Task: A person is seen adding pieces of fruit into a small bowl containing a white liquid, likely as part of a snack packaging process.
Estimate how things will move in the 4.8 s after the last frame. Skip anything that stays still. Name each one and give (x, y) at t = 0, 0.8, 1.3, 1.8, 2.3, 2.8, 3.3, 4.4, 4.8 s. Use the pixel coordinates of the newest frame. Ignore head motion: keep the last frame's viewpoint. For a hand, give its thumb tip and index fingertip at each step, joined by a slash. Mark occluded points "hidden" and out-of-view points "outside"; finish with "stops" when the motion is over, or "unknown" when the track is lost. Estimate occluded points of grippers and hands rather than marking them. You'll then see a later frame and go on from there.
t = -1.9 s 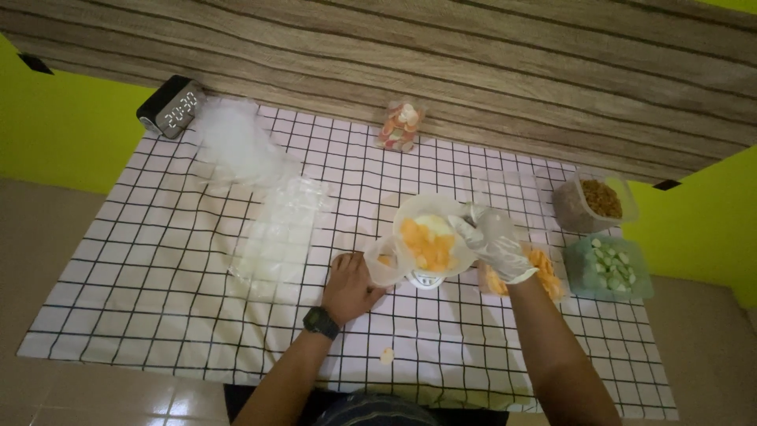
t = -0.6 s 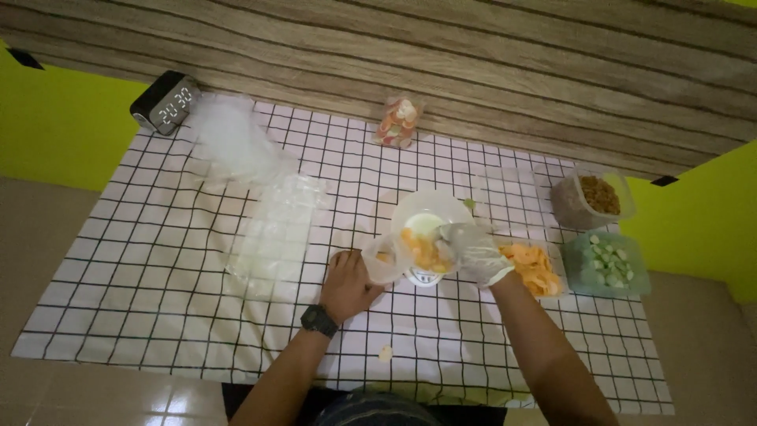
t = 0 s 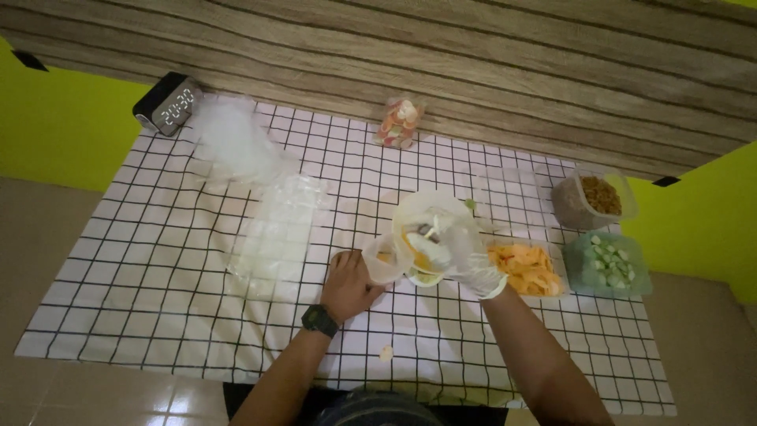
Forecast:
bunch of orange snack pieces: (419, 252) (410, 235) (424, 243) (418, 246) (423, 242) (415, 239) (419, 240) (418, 239) (420, 251)
right hand: (399, 241)/(402, 229) (410, 255)/(420, 228) (426, 241)/(430, 222) (412, 240)/(412, 226) (442, 225)/(444, 223) (428, 235)/(430, 229) (450, 225)/(458, 223) (421, 227)/(423, 216) (417, 256)/(417, 232)

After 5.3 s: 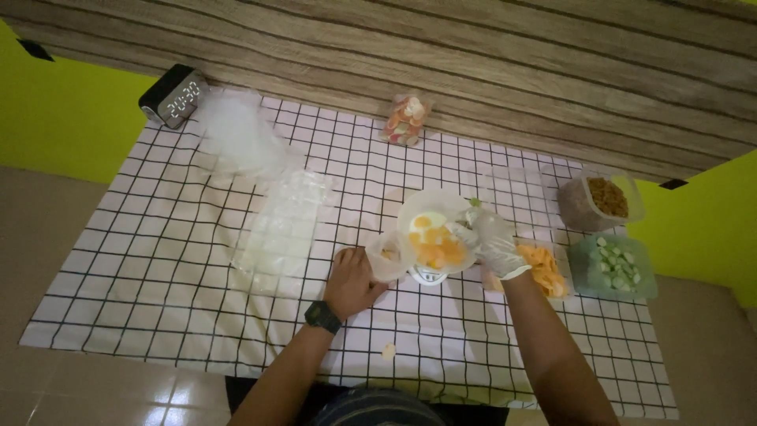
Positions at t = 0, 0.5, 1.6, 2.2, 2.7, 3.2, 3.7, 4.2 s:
bunch of orange snack pieces: (435, 246) (425, 246) (429, 253) (434, 252) (434, 252) (420, 243) (432, 245) (425, 247)
right hand: (449, 215)/(458, 216) (420, 232)/(425, 214) (431, 249)/(439, 235) (431, 232)/(433, 216) (438, 246)/(442, 225) (424, 245)/(433, 240) (443, 232)/(441, 227) (423, 233)/(420, 230)

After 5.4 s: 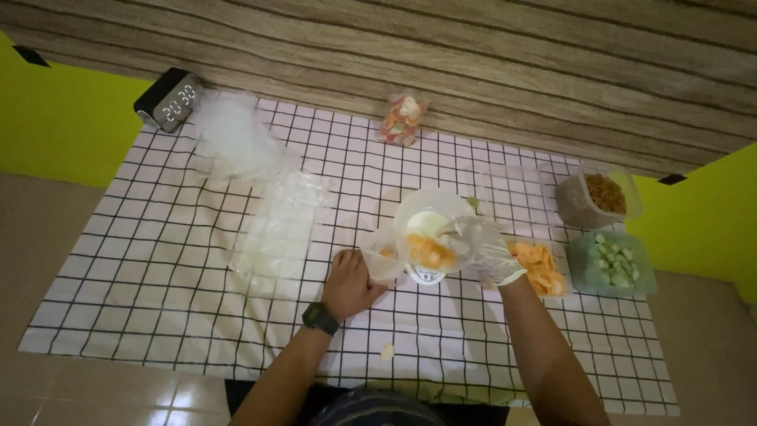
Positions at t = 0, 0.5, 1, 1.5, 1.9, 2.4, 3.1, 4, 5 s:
left hand: (390, 286)/(369, 261) (389, 287)/(372, 260) (389, 299)/(375, 260) (382, 250)/(387, 232) (382, 251)/(383, 238) (385, 243)/(381, 234) (402, 308)/(373, 242) (392, 293)/(374, 250) (391, 292)/(372, 250)
right hand: (440, 232)/(442, 228) (406, 234)/(409, 224) (391, 275)/(408, 253) (404, 284)/(403, 265) (412, 255)/(420, 243) (422, 238)/(426, 233) (424, 259)/(422, 237) (443, 223)/(451, 222) (427, 225)/(428, 214)

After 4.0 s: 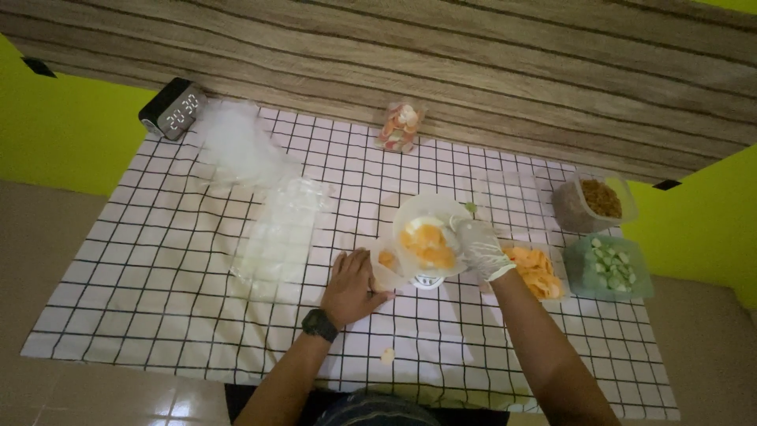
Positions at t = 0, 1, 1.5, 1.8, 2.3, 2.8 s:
right hand: (441, 228)/(449, 226) (425, 228)/(426, 218) (423, 252)/(427, 244) (438, 242)/(443, 235) (377, 260)/(373, 253) (409, 236)/(406, 222)

